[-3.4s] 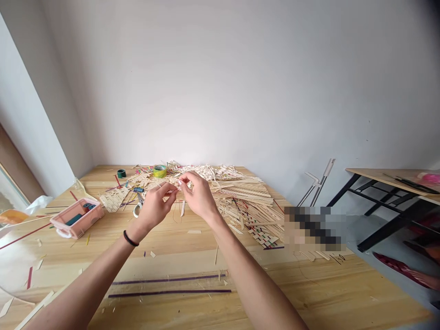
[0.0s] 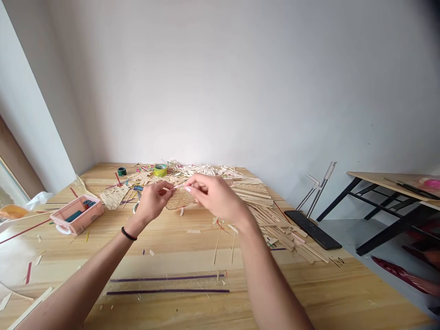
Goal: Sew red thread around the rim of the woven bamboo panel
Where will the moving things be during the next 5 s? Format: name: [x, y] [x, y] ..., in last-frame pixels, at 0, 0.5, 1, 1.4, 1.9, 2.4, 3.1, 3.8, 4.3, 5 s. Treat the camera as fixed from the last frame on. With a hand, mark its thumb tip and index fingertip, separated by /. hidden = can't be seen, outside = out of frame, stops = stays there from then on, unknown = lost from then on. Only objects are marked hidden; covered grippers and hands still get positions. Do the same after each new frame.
woven bamboo panel: [184, 198] [181, 196] [182, 196] [180, 196] [203, 190] [205, 189] [206, 189] [206, 188] [208, 190] [180, 190]
needle with red thread: [181, 187] [180, 188] [180, 187] [179, 187] [175, 187] [173, 187] [173, 188] [173, 188] [173, 189] [182, 183]
right hand: [188, 189]/[187, 193] [185, 191]/[185, 196] [186, 191]/[184, 194] [186, 192]/[183, 194] [182, 191]/[178, 194] [177, 191]/[175, 194] [176, 191]/[174, 194] [176, 192]/[172, 191] [176, 190]/[173, 190] [184, 182]/[182, 187]

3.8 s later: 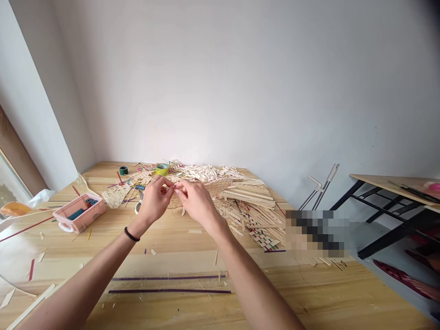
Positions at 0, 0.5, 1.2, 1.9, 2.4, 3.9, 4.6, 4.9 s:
woven bamboo panel: [208, 189] [210, 190] [182, 190] [188, 192] [194, 192] [200, 190] stops
needle with red thread: [175, 188] [175, 189] [184, 183] [191, 174] [295, 151] [172, 189] stops
right hand: [178, 192]/[174, 190] [178, 190]/[175, 190] [186, 183]/[184, 187] [191, 171]/[190, 175] [295, 149]/[296, 152] [175, 193]/[171, 195] stops

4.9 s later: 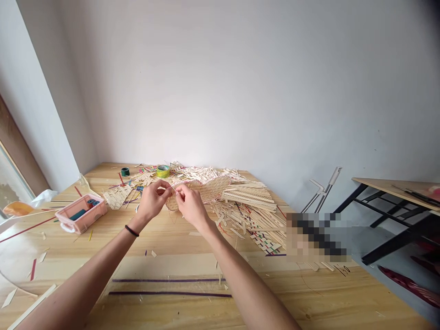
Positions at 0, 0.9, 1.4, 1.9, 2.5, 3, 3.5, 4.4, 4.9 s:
woven bamboo panel: [201, 191] [202, 191] [206, 191] [208, 192] [209, 192] [194, 195] [201, 194] [173, 196] [185, 199]
needle with red thread: [174, 190] [173, 190] [174, 190] [174, 188] [175, 189] [211, 150] [365, 133] [166, 194] [160, 221]
left hand: [173, 188]/[171, 191] [174, 188]/[172, 190] [177, 189]/[173, 190] [176, 190]/[175, 190] [178, 191]/[172, 190] [179, 190]/[174, 193] [178, 191]/[173, 193] [152, 203]/[149, 203] [157, 214]/[156, 212]
right hand: [177, 193]/[174, 197] [175, 195]/[170, 192] [175, 191]/[178, 190] [176, 190]/[172, 184] [178, 192]/[170, 187] [213, 169]/[204, 146] [351, 157]/[399, 104] [178, 197]/[163, 191] [164, 221]/[163, 218]

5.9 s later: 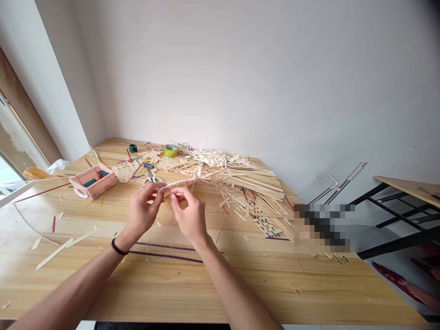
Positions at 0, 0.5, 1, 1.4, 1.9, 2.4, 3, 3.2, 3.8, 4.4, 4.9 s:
woven bamboo panel: [192, 181] [193, 181] [195, 180] [198, 181] [197, 182] [201, 188] [187, 191] [189, 190] [177, 183] [179, 180] [184, 178]
needle with red thread: [170, 192] [169, 192] [169, 192] [171, 192] [171, 192] [176, 192] [197, 181] [217, 179] [266, 189] [191, 183] [169, 193]
left hand: [166, 191]/[167, 188] [167, 192]/[169, 189] [167, 192]/[170, 191] [168, 193]/[171, 194] [167, 193]/[170, 193] [172, 197]/[177, 198] [172, 198]/[177, 199] [170, 197]/[175, 198] [161, 193]/[169, 194] [160, 188]/[164, 188] [161, 188]/[164, 188]
right hand: [174, 195]/[170, 195] [174, 195]/[168, 194] [170, 195]/[166, 196] [170, 193]/[169, 195] [172, 192]/[170, 197] [179, 192]/[177, 195] [201, 177]/[198, 184] [224, 170]/[220, 179] [280, 180]/[278, 186] [194, 179]/[192, 184] [168, 196]/[167, 197]

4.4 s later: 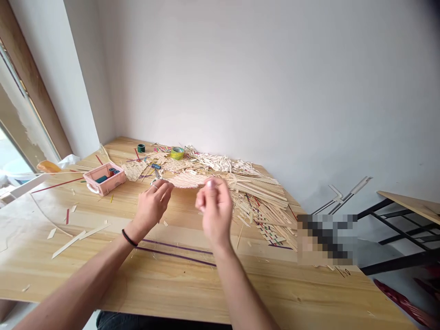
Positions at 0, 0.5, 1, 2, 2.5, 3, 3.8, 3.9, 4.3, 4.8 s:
needle with red thread: [205, 185] [179, 193] [178, 193] stops
right hand: [209, 181]/[205, 186] [179, 195]/[177, 197] [178, 196]/[176, 199] [177, 196]/[176, 199] [176, 196]/[175, 199] [176, 197]/[175, 199] [177, 196]/[178, 201] [177, 196]/[178, 200] [176, 197]/[177, 198] [174, 202]/[176, 199]

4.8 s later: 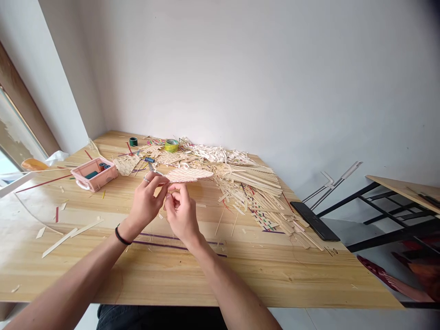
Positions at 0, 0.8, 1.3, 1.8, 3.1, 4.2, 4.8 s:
needle with red thread: [168, 188] [169, 189] [169, 189] [169, 189] [171, 187] [195, 180] [198, 177]
left hand: [167, 184]/[169, 185] [167, 183]/[170, 183] [166, 183]/[169, 183] [166, 183]/[169, 183] [166, 183]/[169, 185] [171, 187]/[174, 187] [176, 193]/[179, 193]
right hand: [167, 196]/[169, 193] [169, 194]/[172, 192] [169, 193]/[171, 192] [170, 194]/[171, 193] [171, 192]/[171, 193] [195, 182]/[191, 180] [199, 176]/[197, 184]

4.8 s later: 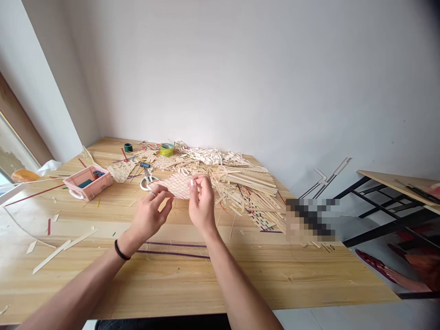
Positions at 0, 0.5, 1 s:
needle with red thread: [192, 181] [229, 176] [334, 162]

